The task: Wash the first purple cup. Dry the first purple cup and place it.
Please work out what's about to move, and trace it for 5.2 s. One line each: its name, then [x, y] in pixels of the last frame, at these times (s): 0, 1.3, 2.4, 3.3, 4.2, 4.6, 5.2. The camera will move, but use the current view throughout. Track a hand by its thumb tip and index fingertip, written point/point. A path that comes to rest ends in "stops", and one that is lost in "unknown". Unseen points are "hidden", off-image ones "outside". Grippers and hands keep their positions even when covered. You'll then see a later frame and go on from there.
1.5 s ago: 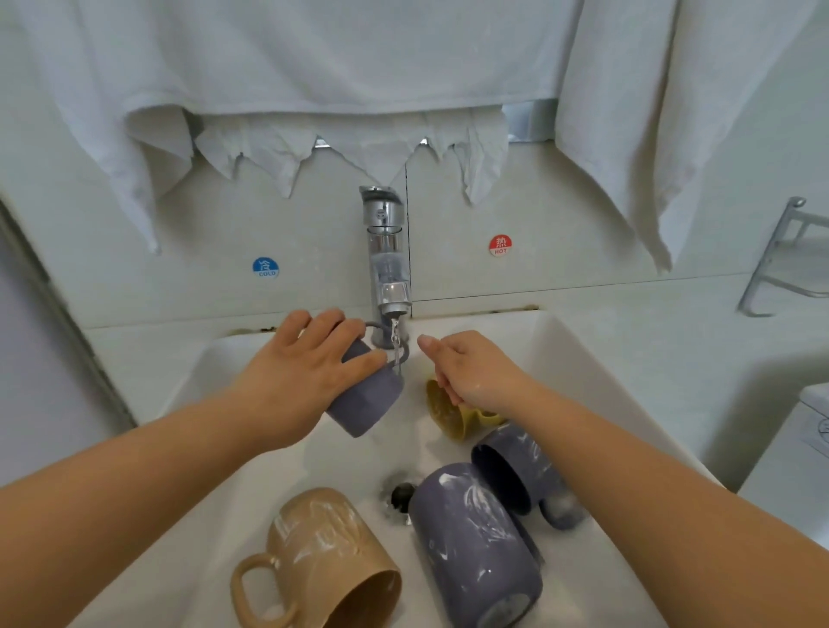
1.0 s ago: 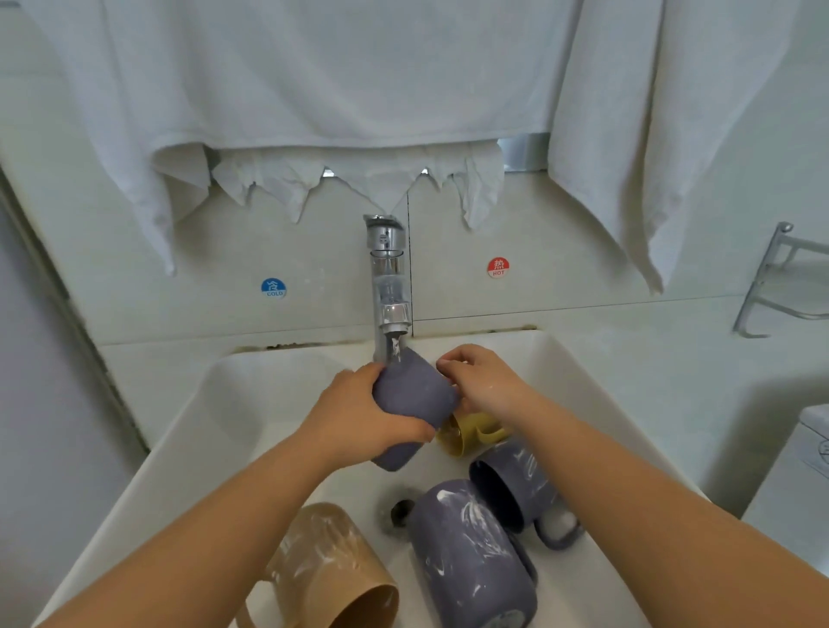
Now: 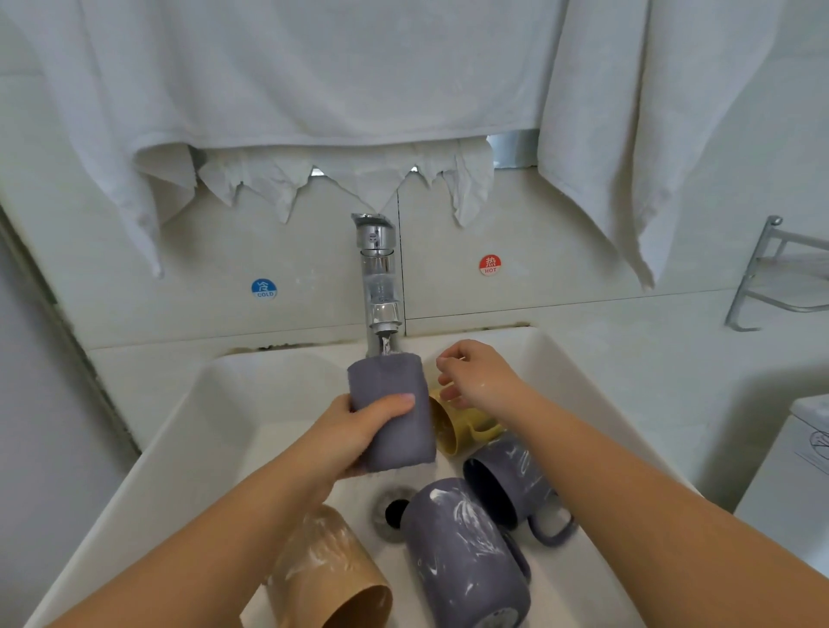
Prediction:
purple cup: [391, 412] [317, 410] [284, 380] [737, 224] outside outside outside
left hand: [415, 392]/[400, 395] [287, 392]/[337, 384] [202, 406]/[304, 362] [804, 211]/[734, 213] outside outside outside
right hand: [439, 355]/[437, 363] [428, 368]/[423, 366] [433, 316]/[419, 278] outside/[816, 247] outside outside outside

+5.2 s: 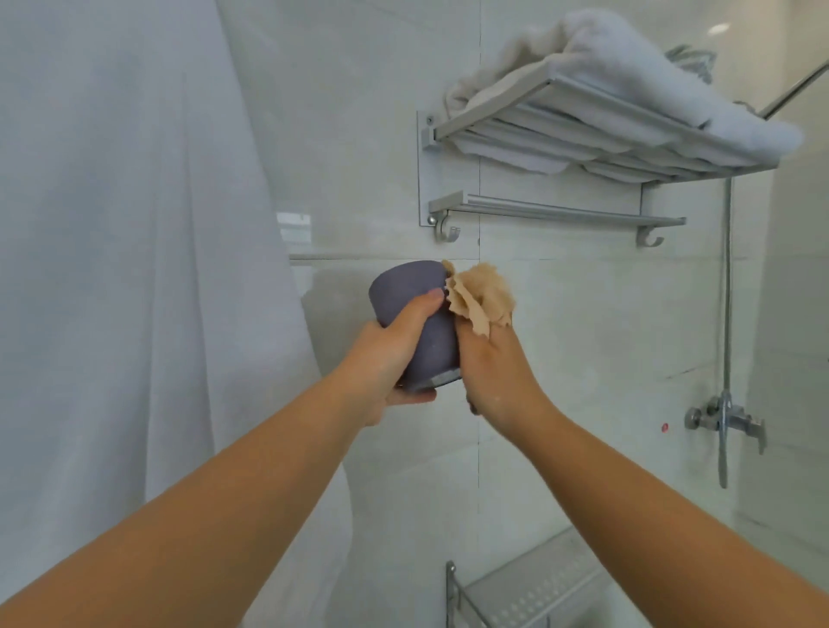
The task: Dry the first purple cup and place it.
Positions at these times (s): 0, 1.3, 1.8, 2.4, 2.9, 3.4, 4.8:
purple cup: [417, 325] [395, 329] [404, 332] [403, 329] [429, 349] [435, 363] [431, 339]
beige cloth: [479, 297] [448, 300] [454, 290] [453, 305] [475, 391] [480, 415] [477, 328]
left hand: [442, 290]/[424, 317] [391, 279]/[398, 311] [404, 284]/[396, 308] [396, 283]/[400, 304] [383, 288]/[383, 333] [390, 315]/[396, 341] [389, 304]/[388, 323]
right hand: [448, 296]/[434, 297] [426, 298]/[415, 273] [431, 270]/[395, 288] [437, 275]/[402, 282] [426, 330]/[420, 319] [458, 342]/[429, 345] [466, 290]/[429, 295]

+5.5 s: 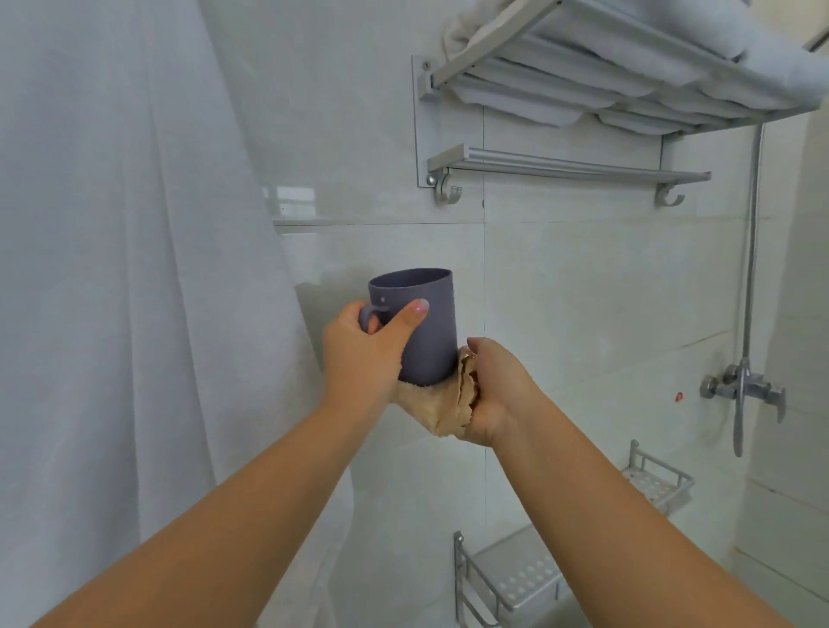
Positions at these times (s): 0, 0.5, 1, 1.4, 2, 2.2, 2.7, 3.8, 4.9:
purple cup: [417, 326] [426, 331] [432, 341] [431, 346] [426, 367] [430, 375] [416, 369] [419, 343] [434, 322]
beige cloth: [443, 399] [480, 327] [471, 411] [497, 347] [479, 328] [493, 330] [484, 362] [474, 333] [432, 390]
left hand: [421, 300]/[375, 331] [430, 306]/[398, 329] [422, 327]/[438, 322] [450, 342]/[429, 299] [451, 344]/[425, 322] [456, 361]/[429, 330] [446, 353]/[417, 322] [450, 309]/[436, 308] [442, 382]/[427, 342]
right hand: [454, 344]/[410, 348] [410, 354]/[413, 315] [441, 336]/[411, 338] [479, 311]/[445, 307] [480, 341]/[454, 319] [482, 332]/[486, 352] [534, 307]/[457, 330] [463, 282]/[450, 304] [404, 349]/[392, 372]

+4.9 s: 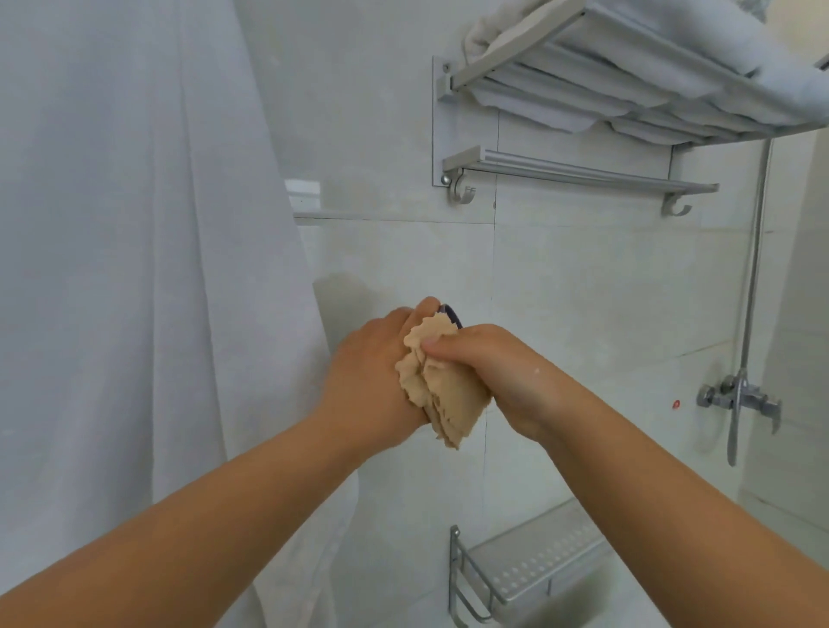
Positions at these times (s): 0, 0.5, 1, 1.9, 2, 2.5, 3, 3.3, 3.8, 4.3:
purple cup: [446, 317] [408, 377] [407, 411] [392, 424] [399, 418] [401, 388] [399, 422] [406, 405] [402, 392] [428, 414]
beige cloth: [442, 382] [461, 402] [465, 429] [472, 430] [460, 426] [450, 422] [450, 431] [443, 419] [432, 433] [472, 474]
left hand: [451, 375]/[437, 336] [431, 429]/[426, 372] [431, 454]/[436, 396] [412, 424]/[440, 401] [422, 431]/[441, 386] [420, 422]/[432, 382] [431, 433]/[433, 396] [453, 427]/[452, 377] [422, 431]/[445, 370] [437, 458]/[459, 370]
right hand: [417, 342]/[404, 363] [431, 363]/[429, 390] [427, 402]/[429, 424] [433, 410]/[431, 424] [433, 393]/[432, 427] [436, 359]/[426, 410] [387, 337]/[404, 407] [408, 317]/[373, 378] [402, 467]/[423, 442] [411, 481]/[449, 469]

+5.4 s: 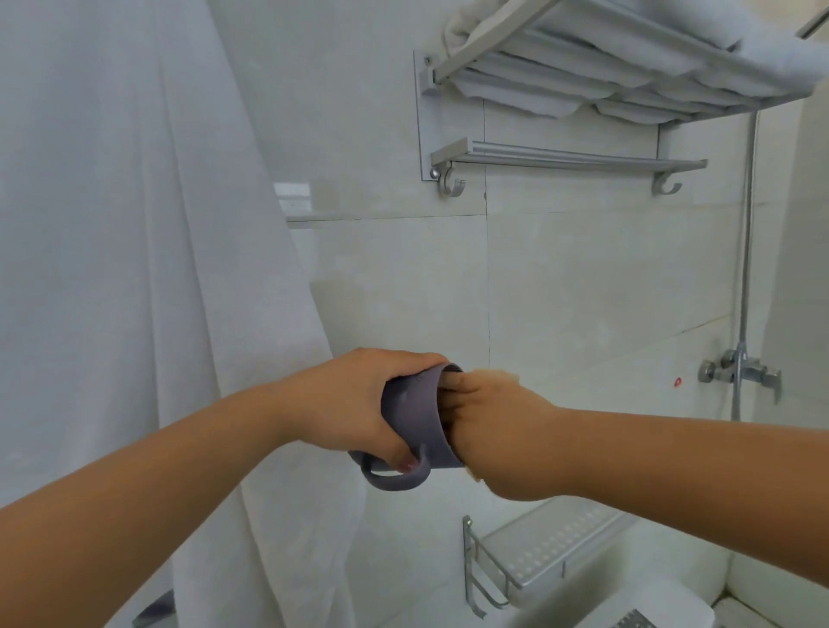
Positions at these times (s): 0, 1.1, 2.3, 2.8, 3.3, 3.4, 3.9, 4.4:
purple cup: [414, 418] [436, 419] [505, 512] [504, 527] stops
beige cloth: [479, 427] [520, 335] [566, 509] [565, 520] [556, 429] [553, 396] [565, 186] [526, 162]
left hand: [412, 456]/[457, 393] [461, 426]/[437, 377] [536, 522]/[514, 483] [532, 538]/[494, 498] [508, 443]/[493, 436] [538, 394]/[521, 399] [536, 166]/[521, 183] [484, 120]/[465, 98]
right hand: [472, 471]/[452, 458] [534, 319]/[531, 322] [527, 481]/[531, 497] [531, 498]/[532, 509] [537, 411]/[542, 415] [536, 378]/[532, 379] [567, 158]/[573, 160] [510, 133]/[525, 119]

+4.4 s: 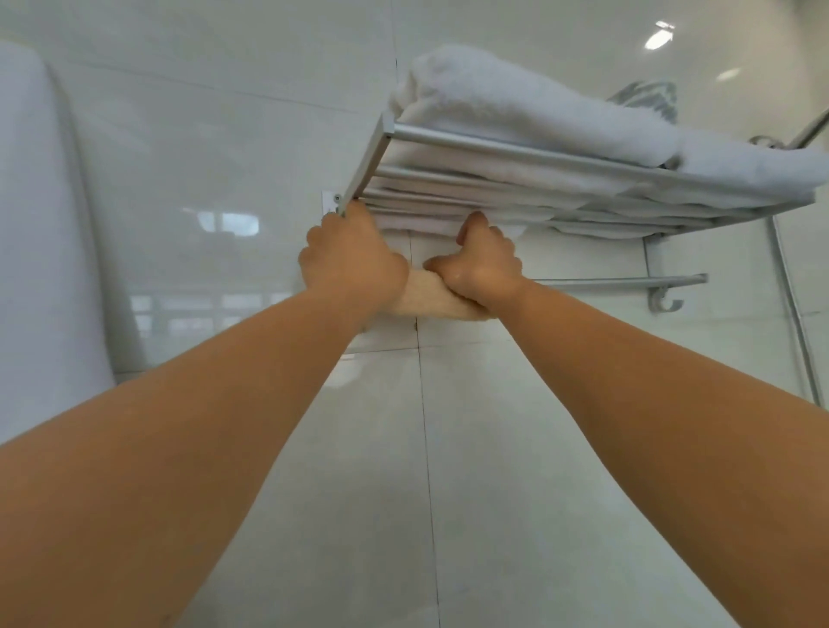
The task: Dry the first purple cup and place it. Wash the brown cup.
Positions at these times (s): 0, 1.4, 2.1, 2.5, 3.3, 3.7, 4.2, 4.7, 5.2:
beige cloth: [434, 295] [306, 342] hidden hidden hidden hidden hidden hidden hidden
left hand: [383, 252]/[367, 231] [78, 538]/[91, 543] unknown
right hand: [430, 261]/[452, 245] [273, 464]/[250, 497] unknown

